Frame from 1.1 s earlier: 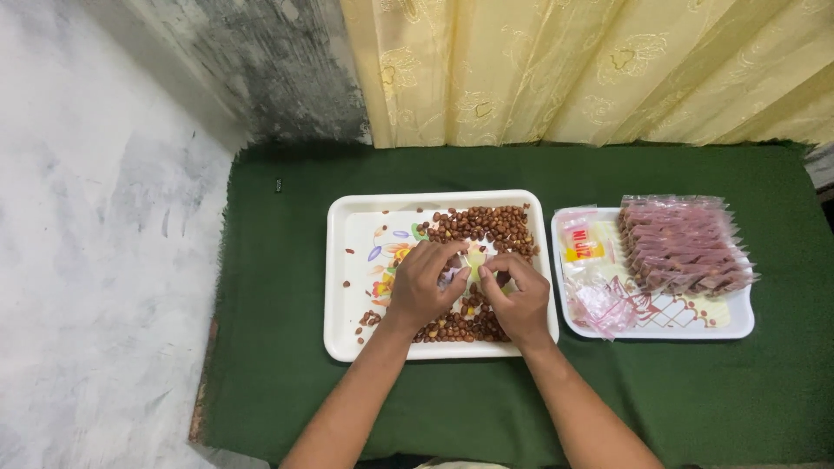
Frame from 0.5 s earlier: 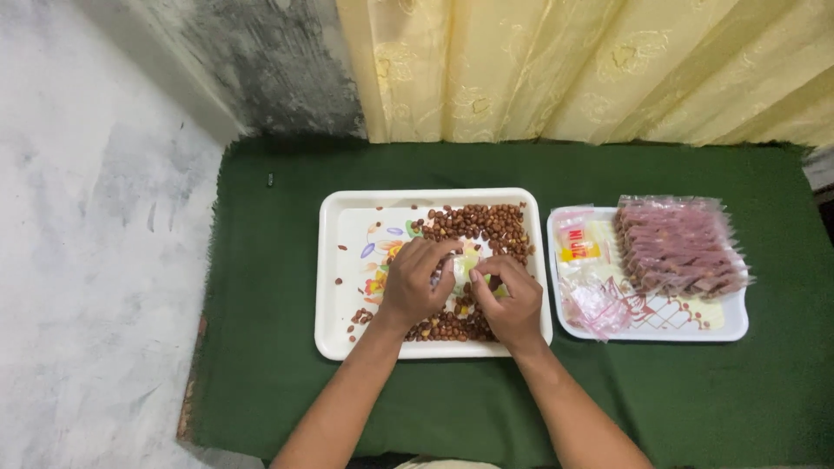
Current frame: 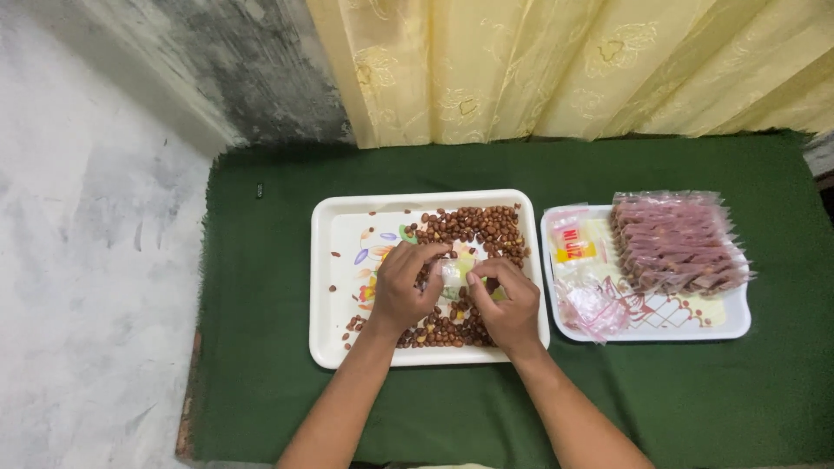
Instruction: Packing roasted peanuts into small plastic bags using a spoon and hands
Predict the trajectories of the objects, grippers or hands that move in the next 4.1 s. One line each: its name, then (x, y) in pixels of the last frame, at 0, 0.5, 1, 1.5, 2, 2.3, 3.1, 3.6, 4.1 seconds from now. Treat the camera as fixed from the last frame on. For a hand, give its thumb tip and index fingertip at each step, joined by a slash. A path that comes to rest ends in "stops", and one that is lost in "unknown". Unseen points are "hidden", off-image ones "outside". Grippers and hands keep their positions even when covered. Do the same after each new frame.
left hand: (441, 262)/(451, 247) (447, 265)/(453, 245) (451, 266)/(449, 241) (447, 262)/(448, 240) (445, 262)/(449, 242) (445, 261)/(449, 242) (458, 273)/(457, 238) (464, 283)/(464, 248) (466, 286)/(465, 249)

